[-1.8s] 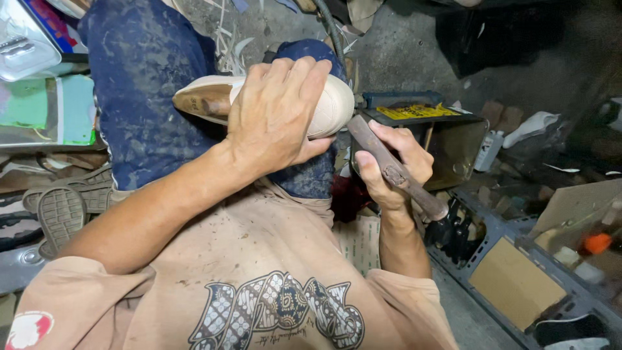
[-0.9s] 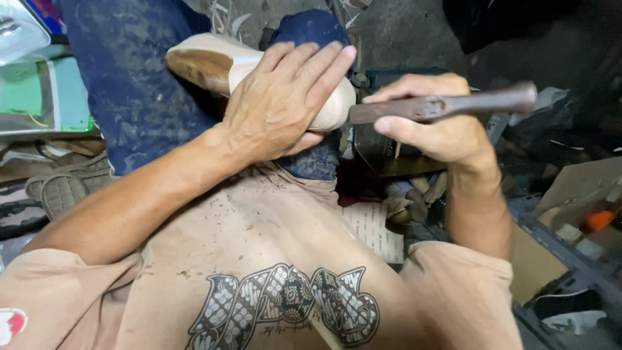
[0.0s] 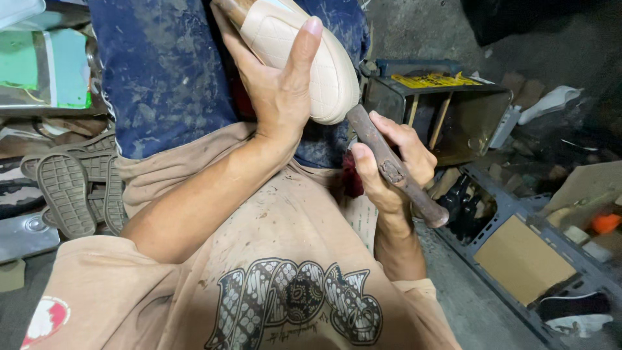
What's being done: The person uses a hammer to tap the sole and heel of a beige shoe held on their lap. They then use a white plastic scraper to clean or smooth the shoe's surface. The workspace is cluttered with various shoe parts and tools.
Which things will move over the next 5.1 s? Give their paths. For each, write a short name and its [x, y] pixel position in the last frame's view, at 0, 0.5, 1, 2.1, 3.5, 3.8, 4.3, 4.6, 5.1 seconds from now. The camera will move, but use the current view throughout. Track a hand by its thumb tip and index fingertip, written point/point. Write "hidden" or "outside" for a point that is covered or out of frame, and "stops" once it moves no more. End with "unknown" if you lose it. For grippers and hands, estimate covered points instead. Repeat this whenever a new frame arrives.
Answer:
beige slip-on shoe on wooden last: [292, 49] [294, 47] [284, 44] [291, 30] [294, 44] [293, 84] [288, 78] stops
cobbler's hammer: [394, 169] [415, 134] [399, 150] [405, 115] [393, 63] [406, 126] [367, 138] [372, 117] [375, 97]
left hand: [313, 32]/[218, 5] [317, 42]/[231, 6] [315, 52]/[236, 11] [314, 72]/[251, 10] [300, 67]/[285, 31] [296, 108]/[277, 68] [283, 100]/[279, 61] stops
right hand: [362, 149]/[378, 123] [360, 127]/[358, 114] [356, 136]/[366, 113] [355, 124]/[351, 108] [334, 90]/[335, 75] [352, 131]/[350, 111] [322, 139]/[322, 121] [324, 127]/[323, 109] [320, 106]/[317, 91]

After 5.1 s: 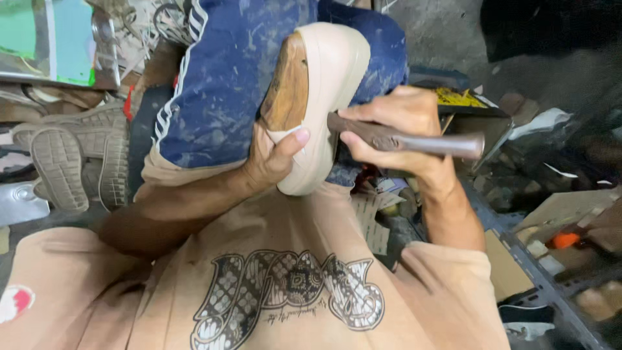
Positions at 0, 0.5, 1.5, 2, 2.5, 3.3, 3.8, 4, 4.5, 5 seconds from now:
beige slip-on shoe on wooden last: [315, 105] [318, 121] [326, 118] [322, 120] [338, 131] [385, 94] [346, 83] [342, 89] [341, 69] [323, 63]
cobbler's hammer: [397, 140] [401, 161] [404, 143] [432, 134] [497, 90] [438, 179] [456, 176] [442, 195] [441, 187] [434, 169]
left hand: [309, 130]/[301, 84] [329, 82]/[319, 32] [332, 83]/[323, 38] [331, 96]/[329, 49] [360, 115]/[360, 50] [390, 74]/[376, 73] [380, 121]/[361, 121] [365, 128]/[361, 122] [369, 118]/[367, 113] [361, 142]/[348, 132]
right hand: [344, 141]/[341, 124] [365, 151]/[370, 124] [368, 126]/[377, 101] [385, 121]/[394, 93] [424, 110]/[415, 84] [408, 153]/[430, 129] [394, 172]/[394, 146] [403, 173]/[417, 147] [400, 167]/[415, 139] [380, 159]/[380, 140]

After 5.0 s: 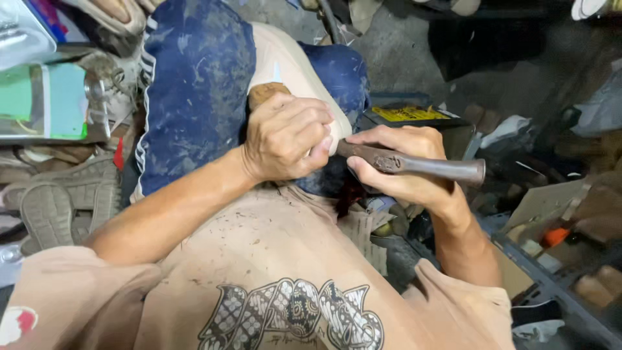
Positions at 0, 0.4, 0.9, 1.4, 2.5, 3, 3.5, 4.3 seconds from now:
beige slip-on shoe on wooden last: [294, 86] [290, 100] [289, 81] [297, 90] [297, 92] [295, 146] [306, 134] [293, 146]
cobbler's hammer: [400, 163] [394, 187] [400, 120] [408, 175] [386, 138] [403, 158] [401, 164] [333, 185]
left hand: [334, 146]/[324, 141] [324, 160]/[315, 154] [324, 149]/[311, 148] [299, 105]/[293, 106] [296, 108]/[288, 105] [290, 202]/[262, 140] [293, 187]/[284, 140] [56, 243]/outside
right hand: [353, 161]/[352, 145] [351, 176]/[360, 151] [346, 142]/[347, 126] [377, 175]/[377, 149] [343, 153]/[344, 147] [380, 169]/[380, 161] [385, 180]/[375, 194] [326, 207]/[343, 208]

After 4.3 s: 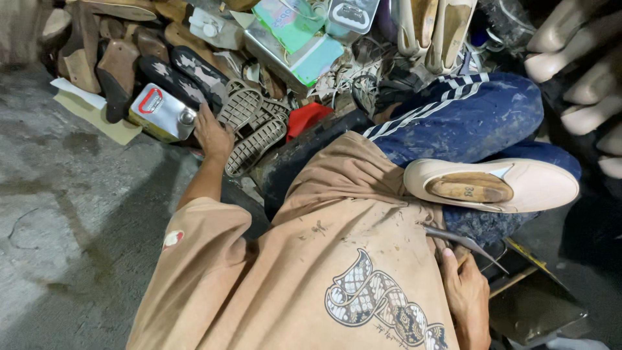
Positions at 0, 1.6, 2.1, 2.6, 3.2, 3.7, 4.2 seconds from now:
beige slip-on shoe on wooden last: [491, 185] [491, 185] [491, 185] [491, 185] [506, 194] [477, 196] [477, 190]
cobbler's hammer: [462, 245] [453, 255] [453, 255] [453, 255] [453, 255] [601, 275] outside
beige rubber sole: [235, 112] [354, 159] outside [518, 287] [513, 282] stops
left hand: [228, 128]/[203, 104] [366, 119]/[389, 113] [589, 264]/outside [489, 149]/[492, 121] [498, 233]/[545, 181] [469, 232]/[485, 175] [465, 220]/[478, 165]
right hand: [451, 256]/[452, 270] [533, 349]/[557, 273] outside [512, 298]/[535, 280] [463, 282]/[464, 287] [585, 273]/[562, 273] outside/[618, 250]

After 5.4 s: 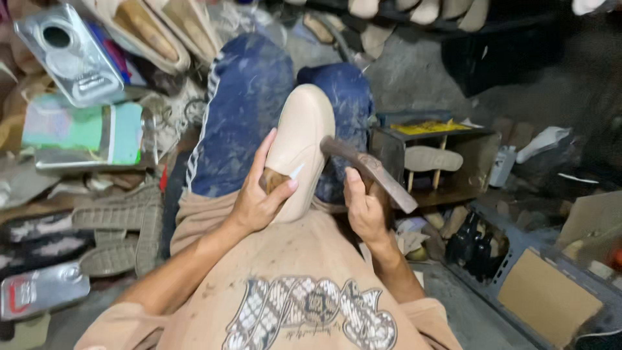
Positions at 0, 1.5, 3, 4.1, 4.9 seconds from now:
beige slip-on shoe on wooden last: [298, 151] [316, 101] [324, 113] [329, 121] [331, 114]
cobbler's hammer: [369, 173] [419, 129] [412, 190] [411, 147] [404, 159]
left hand: [299, 177]/[275, 124] [308, 117]/[294, 98] [296, 119]/[323, 127] [335, 155]/[327, 118] [334, 147]/[324, 107]
right hand: [362, 158]/[348, 187] [411, 131]/[397, 145] [389, 186]/[379, 191] [389, 147]/[389, 144] [389, 161]/[387, 157]

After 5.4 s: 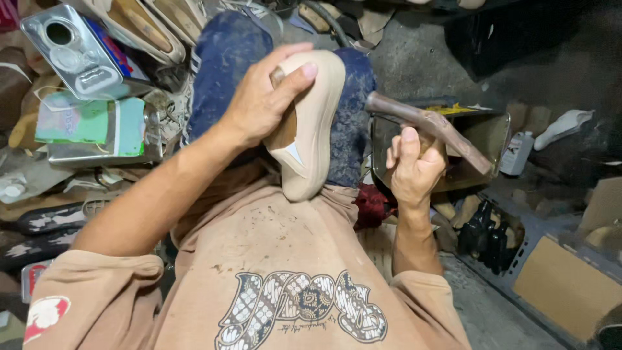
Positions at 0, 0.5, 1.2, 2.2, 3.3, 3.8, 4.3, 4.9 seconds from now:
beige slip-on shoe on wooden last: [306, 124] [298, 131] [297, 137] [289, 129] [293, 130] [290, 89] stops
cobbler's hammer: [428, 126] [431, 63] [352, 153] [348, 117] [356, 134] [406, 107] [407, 72] [416, 93]
left hand: [313, 80]/[313, 54] [292, 70]/[298, 65] [288, 66]/[298, 72] [296, 153]/[298, 136] [299, 152]/[302, 137] [298, 116]/[293, 96] [301, 110]/[296, 87] [296, 109]/[288, 88]
right hand: [410, 134]/[407, 133] [397, 76]/[377, 107] [342, 143]/[353, 132] [338, 113]/[335, 129] [346, 133]/[344, 138] [388, 120]/[371, 124] [383, 82]/[366, 92] [397, 102]/[387, 110]

